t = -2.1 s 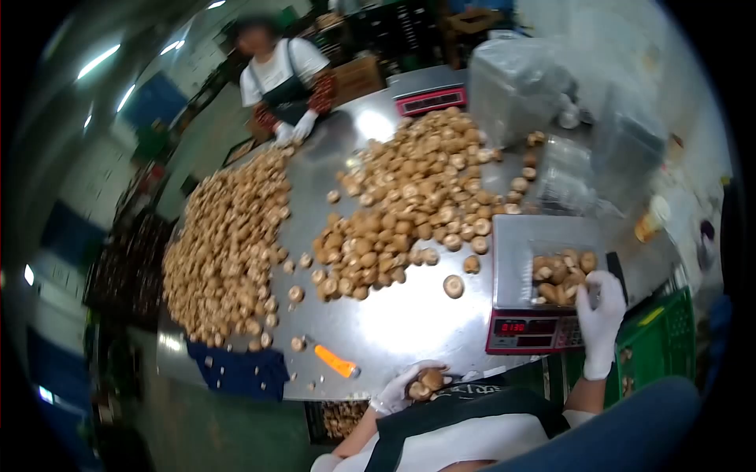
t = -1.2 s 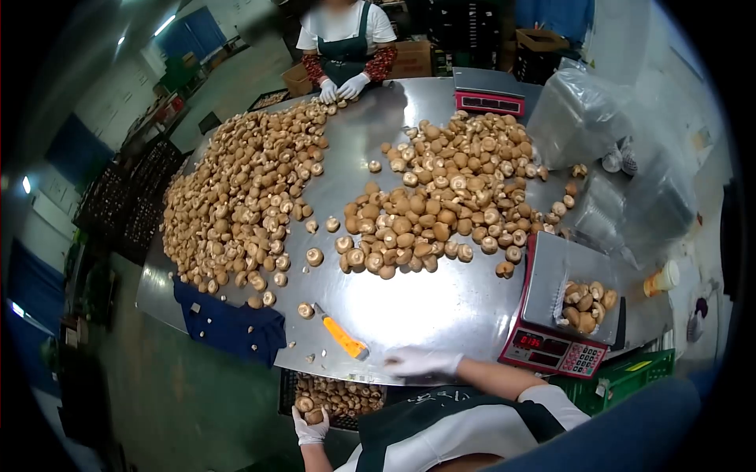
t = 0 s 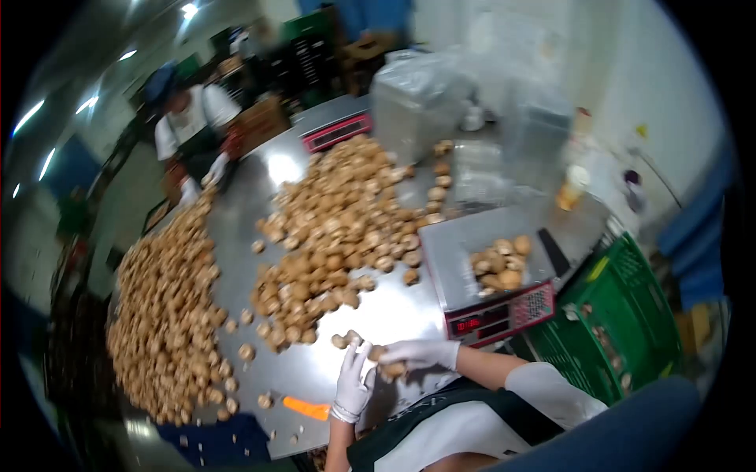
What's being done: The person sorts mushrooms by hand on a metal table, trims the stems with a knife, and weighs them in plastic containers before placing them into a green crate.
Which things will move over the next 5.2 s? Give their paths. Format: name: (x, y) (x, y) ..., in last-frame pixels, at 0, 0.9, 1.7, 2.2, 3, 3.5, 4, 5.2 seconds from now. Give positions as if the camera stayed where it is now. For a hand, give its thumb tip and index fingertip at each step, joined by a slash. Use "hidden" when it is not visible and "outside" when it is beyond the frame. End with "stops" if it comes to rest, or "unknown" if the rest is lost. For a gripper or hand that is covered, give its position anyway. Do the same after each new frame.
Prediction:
clear plastic clamshell container: (500, 267) (500, 267) (500, 267) (500, 267) (500, 267) (490, 270) (484, 272) (490, 340)
handful of brown mushrooms: (387, 361) (514, 267) hidden hidden hidden hidden hidden hidden
brown mushroom: hidden (368, 333) (344, 341) (480, 306) hidden hidden hidden hidden
left hand: (370, 367)/(368, 342) (502, 287)/(503, 252) (356, 344)/(355, 340) (442, 345)/(430, 319) (483, 294)/(463, 259) (488, 298)/(478, 260) (455, 293)/(458, 295) (454, 327)/(454, 306)
right hand: (380, 355)/(373, 366) (529, 288)/(536, 265) (493, 303)/(491, 299) (464, 326)/(460, 305) (520, 253)/(519, 232) (500, 263)/(498, 243) (530, 222)/(517, 217) (536, 311)/(540, 312)

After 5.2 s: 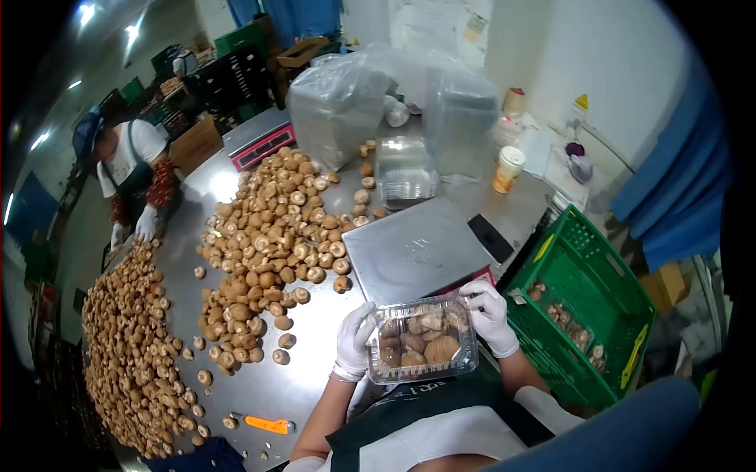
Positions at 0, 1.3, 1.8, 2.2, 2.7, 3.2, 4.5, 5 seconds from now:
clear plastic clamshell container: (423, 340) (557, 259) hidden hidden hidden hidden hidden hidden
clear plastic clamshell container: hidden hidden (409, 177) (392, 178) (418, 237) (407, 282) (428, 275) (428, 275)
heap of brown mushrooms: (236, 321) (236, 321) (236, 321) (236, 321) (236, 321) (236, 321) (287, 318) (285, 341)
left hand: (382, 331)/(373, 311) (350, 352)/(326, 333) (335, 396)/(309, 385) (318, 420)/(293, 417) (239, 374)/(223, 373) (210, 359)/(197, 356) (274, 318)/(273, 296) (256, 329)/(246, 318)
right hand: (467, 304)/(471, 306) (560, 263)/(566, 272) (438, 172)/(437, 167) (399, 178)/(404, 175) (434, 262)/(432, 262) (349, 328)/(338, 313) (296, 313)/(292, 298) (364, 379)/(351, 355)

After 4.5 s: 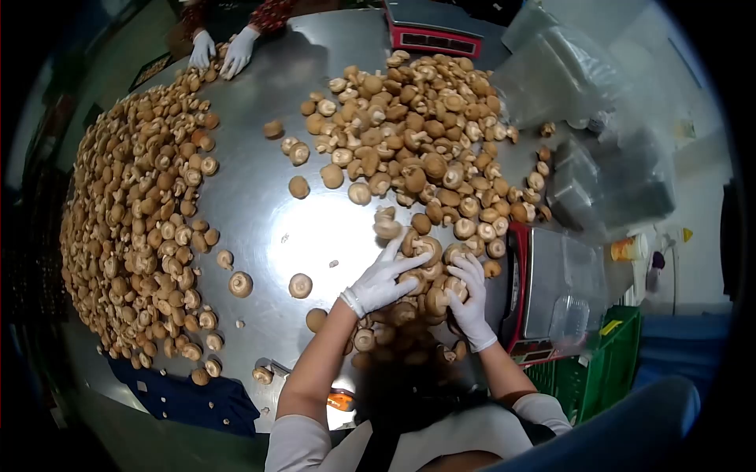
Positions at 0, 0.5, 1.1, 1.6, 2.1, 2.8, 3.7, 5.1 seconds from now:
heap of brown mushrooms: (419, 283) (397, 303) stops
handful of brown mushrooms: hidden (382, 289) (274, 453) (391, 457) hidden hidden hidden hidden
long-stemmed brown mushroom: hidden hidden hidden (488, 398) (485, 397) (493, 391) (483, 391) (378, 450)
left hand: (414, 285)/(427, 254) (388, 292)/(381, 273) (264, 453)/(261, 450) (364, 447)/(379, 431) (308, 441)/(299, 426) (335, 373)/(317, 363) (421, 400)/(416, 387) (360, 449)/(369, 432)
right hand: (444, 290)/(450, 269) (465, 383)/(472, 358) (454, 361)/(450, 351) (427, 465)/(408, 455) (477, 400)/(473, 383) (481, 394)/(482, 373) (474, 389)/(470, 380) (398, 444)/(382, 426)

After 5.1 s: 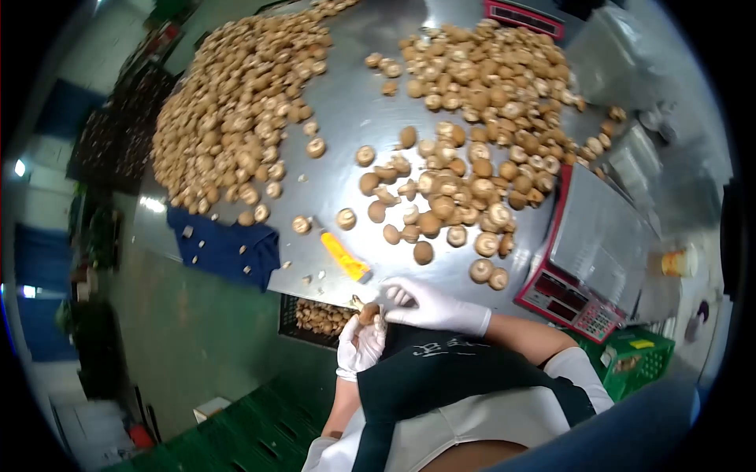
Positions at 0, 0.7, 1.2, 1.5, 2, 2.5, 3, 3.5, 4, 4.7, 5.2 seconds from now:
orange utility knife: (344, 256) (359, 281) (377, 336) (384, 316) (347, 266) (367, 271) stops
long-stemmed brown mushroom: (367, 313) (337, 338) (347, 346) (325, 363) (331, 330) hidden hidden hidden hidden hidden hidden
handful of brown mushrooms: hidden hidden hidden hidden hidden hidden (357, 203) (377, 189) (362, 224) (610, 245) (584, 255)
handful of brown mushrooms: hidden hidden hidden hidden hidden hidden hidden (418, 198) (456, 227) (634, 270) (610, 280)
left hand: (351, 317)/(369, 304) (333, 344)/(341, 332) (360, 350)/(348, 337) (331, 365)/(320, 354) (342, 324)/(340, 322) (373, 229)/(367, 196) (364, 214)/(354, 191) (388, 202)/(388, 182) (350, 210)/(370, 197) (643, 277)/(646, 259) (610, 281)/(638, 252)
right hand: (389, 316)/(383, 289) (373, 290)/(360, 276) (385, 339)/(382, 326) (392, 322)/(384, 305) (368, 271)/(355, 255) (418, 275)/(405, 265) (418, 273)/(408, 266) (408, 224)/(407, 214) (467, 214)/(451, 205) (642, 273)/(654, 261) (641, 267)/(647, 254)

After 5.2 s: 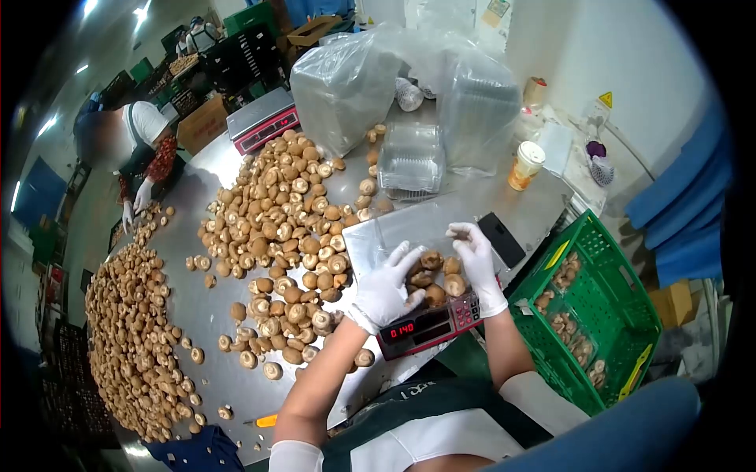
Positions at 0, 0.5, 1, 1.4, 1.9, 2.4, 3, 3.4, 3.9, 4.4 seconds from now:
handful of brown mushrooms: hidden hidden (302, 352) (286, 367) (316, 363) (411, 275) (402, 278) hidden hidden hidden
handful of brown mushrooms: hidden (336, 363) (336, 358) (324, 355) (377, 350) (434, 276) (433, 279) hidden hidden hidden
brown mushroom: hidden hidden hidden hidden hidden hidden hidden (408, 287) (309, 366) (326, 381)
brown mushroom: hidden hidden hidden hidden hidden hidden hidden hidden (420, 295) (346, 388)
left hand: (421, 293)/(421, 249) (279, 359)/(270, 350) (319, 360)/(301, 345) (292, 361)/(293, 355) (280, 359)/(310, 344) (419, 300)/(416, 260) (384, 299)/(356, 260) (418, 317)/(393, 275) (323, 364)/(306, 350) (333, 378)/(326, 367)
right hand: (453, 244)/(448, 229) (366, 357)/(360, 353) (344, 379)/(328, 362) (324, 364)/(320, 346) (386, 320)/(357, 330) (428, 294)/(421, 260) (454, 265)/(452, 242) (420, 290)/(418, 273) (406, 305)/(404, 280) (353, 401)/(336, 389)

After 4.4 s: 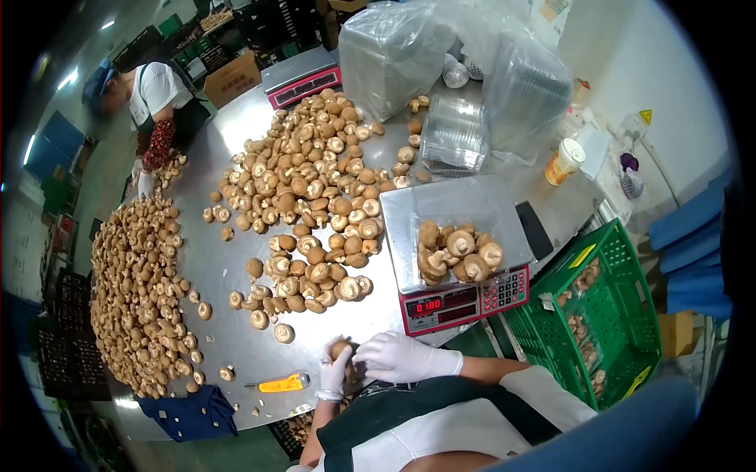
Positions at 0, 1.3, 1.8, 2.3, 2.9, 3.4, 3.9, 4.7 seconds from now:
clear plastic clamshell container: (457, 253) (460, 250) (458, 251) (450, 264) (445, 329) (607, 286) (609, 304) hidden
clear plastic clamshell container: hidden hidden hidden hidden hidden (467, 145) (467, 145) (449, 134)
brown mushroom: (340, 350) (322, 333) (322, 333) (322, 333) (322, 333) (322, 333) hidden hidden
brown mushroom: (360, 360) (341, 316) (341, 316) (341, 316) (341, 316) (341, 316) hidden hidden
left hand: (349, 348)/(342, 336) (431, 270)/(445, 244) (392, 246)/(395, 239) (403, 288)/(399, 283) (416, 334)/(405, 287) (464, 356)/(468, 311) (397, 336)/(385, 310) (339, 398)/(321, 387)
right hand: (372, 375)/(356, 361) (504, 210)/(511, 193) (521, 217)/(510, 205) (489, 295)/(492, 288) (497, 318)/(504, 310) (603, 313)/(594, 296) (613, 311)/(608, 320) (444, 149)/(446, 152)

